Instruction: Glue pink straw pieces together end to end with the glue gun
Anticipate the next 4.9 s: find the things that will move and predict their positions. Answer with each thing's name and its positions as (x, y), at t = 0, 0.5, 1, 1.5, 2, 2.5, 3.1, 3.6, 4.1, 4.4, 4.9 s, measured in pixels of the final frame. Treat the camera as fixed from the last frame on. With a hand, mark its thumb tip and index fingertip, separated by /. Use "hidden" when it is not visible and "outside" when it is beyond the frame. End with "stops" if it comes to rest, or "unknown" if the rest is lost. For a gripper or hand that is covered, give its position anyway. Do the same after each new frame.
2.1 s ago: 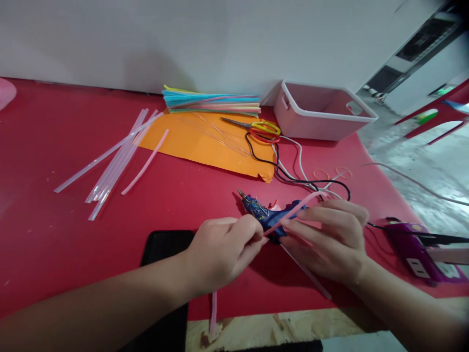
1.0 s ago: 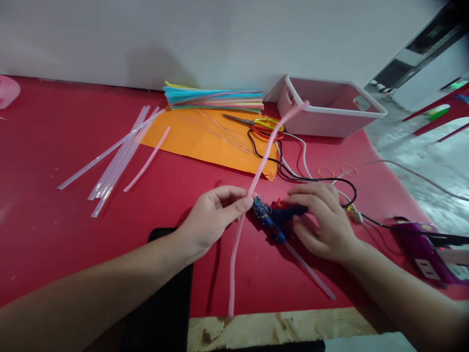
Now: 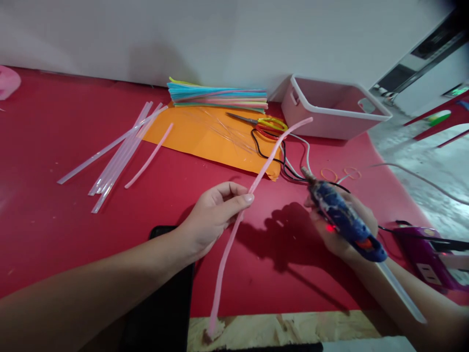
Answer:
long pink joined straw: (250, 195) (262, 204) (263, 205) (264, 206) (265, 205) (266, 206) (266, 207) (266, 207) (266, 208) stops
blue hot glue gun: (295, 222) (319, 233) (319, 235) (321, 235) (322, 234) (324, 235) (326, 234) (326, 234) (329, 232) stops
left hand: (259, 197)/(245, 200) (267, 211)/(254, 212) (267, 212)/(260, 210) (268, 213)/(263, 209) (268, 211)/(265, 205) (269, 214)/(266, 205) (271, 214)/(267, 203) (272, 214)/(269, 202) (271, 215)/(269, 203) (272, 218)/(270, 204) (270, 219)/(275, 205)

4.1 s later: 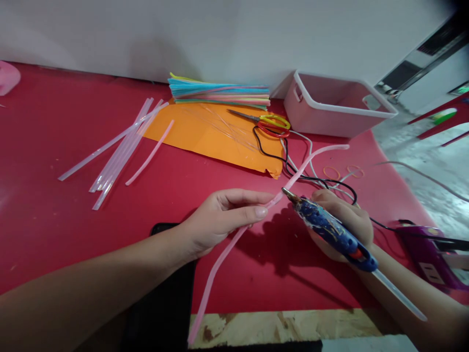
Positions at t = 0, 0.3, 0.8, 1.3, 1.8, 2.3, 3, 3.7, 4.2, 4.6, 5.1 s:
blue hot glue gun: (332, 231) (332, 231) (334, 233) (336, 232) (336, 230) (335, 226) (322, 234) (320, 233) (320, 230) (318, 232) (316, 231)
left hand: (274, 213)/(271, 201) (275, 216)/(273, 202) (273, 217)/(278, 202) (273, 218)/(278, 206) (272, 215)/(278, 203) (273, 216)/(276, 204) (270, 206)/(266, 198) stops
right hand: (305, 223)/(308, 218) (305, 221)/(307, 217) (306, 224)/(307, 217) (307, 222)/(308, 217) (306, 220)/(311, 217) (308, 219)/(311, 216) (303, 226)/(298, 220) stops

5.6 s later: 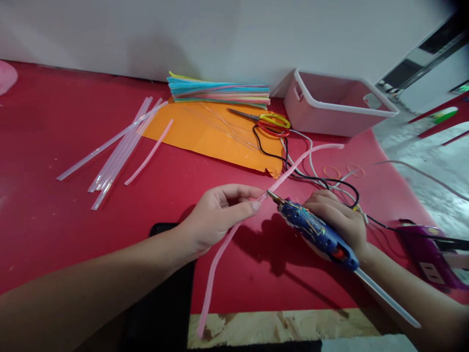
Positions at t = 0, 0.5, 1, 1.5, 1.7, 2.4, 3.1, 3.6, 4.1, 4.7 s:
blue hot glue gun: (316, 230) (318, 230) (319, 229) (321, 226) (321, 225) (325, 222) (320, 230) stops
left hand: (267, 205)/(263, 199) (266, 206)/(266, 197) (266, 209)/(268, 194) (268, 210)/(271, 194) (268, 210)/(272, 194) (268, 210)/(274, 194) (268, 207)/(267, 196) (269, 208)/(266, 199) (270, 210)/(267, 200) (270, 212)/(270, 196)

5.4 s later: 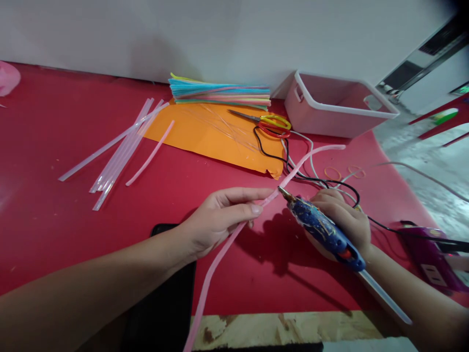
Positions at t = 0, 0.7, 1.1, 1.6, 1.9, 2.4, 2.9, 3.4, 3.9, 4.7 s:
blue hot glue gun: (323, 228) (324, 225) (323, 224) (323, 221) (326, 218) (317, 229) (319, 229) (319, 229) (327, 233) (330, 233)

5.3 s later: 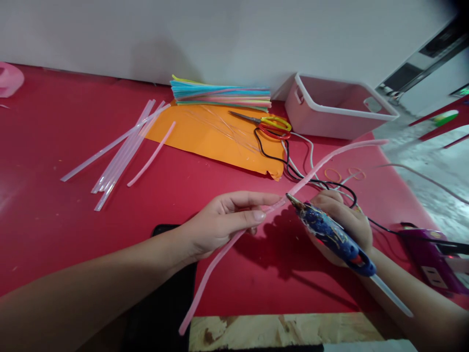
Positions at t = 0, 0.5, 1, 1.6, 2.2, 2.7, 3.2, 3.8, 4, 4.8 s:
long pink joined straw: (267, 211) (267, 211) (267, 211) (267, 211) (267, 211) (266, 210) (250, 196) (273, 232) (273, 232) (267, 224)
blue hot glue gun: (332, 234) (332, 233) (332, 232) (333, 231) (333, 231) (334, 220) (288, 219) stops
left hand: (276, 219)/(280, 204) (276, 218)/(280, 204) (274, 218)/(280, 204) (274, 217)/(280, 202) (274, 220)/(282, 201) (268, 214)/(278, 199) (247, 199)/(240, 200) (274, 232)/(261, 230) (274, 234)/(260, 232) (268, 228)/(255, 223)
right hand: (307, 224)/(307, 219) (307, 225)/(305, 218) (305, 225)/(307, 218) (304, 224)/(307, 217) (304, 222)/(307, 216) (309, 213)/(311, 208) (315, 217)/(288, 207) (286, 222)/(283, 215) (287, 222)/(284, 220) (323, 190)/(322, 190)

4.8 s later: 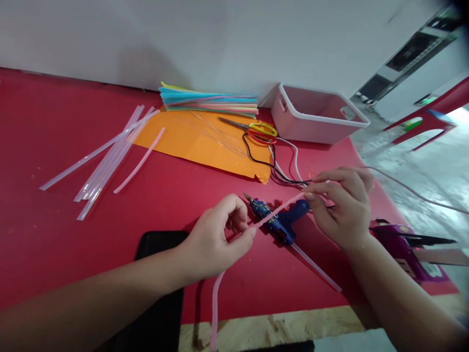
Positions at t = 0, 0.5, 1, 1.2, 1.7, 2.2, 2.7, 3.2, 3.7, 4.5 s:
long pink joined straw: (255, 227) (251, 218) (247, 207) (243, 201) (241, 197) (241, 194) (243, 195) (244, 199) stops
blue hot glue gun: (277, 223) (277, 223) (277, 223) (277, 223) (278, 222) (324, 223) (289, 219) (289, 224) stops
left hand: (255, 231)/(242, 226) (253, 223)/(237, 217) (248, 209)/(234, 206) (246, 204)/(242, 199) (241, 200)/(237, 203) (243, 196)/(237, 198) (245, 198)/(240, 200) (248, 202)/(245, 200) (247, 204)/(245, 203) (249, 205)/(247, 200)
right hand: (306, 192)/(305, 193) (316, 185)/(313, 186) (334, 179)/(326, 182) (319, 196)/(307, 204) (302, 223)/(279, 210) (293, 215)/(294, 213) (278, 227)/(274, 217) (277, 232)/(274, 219) stops

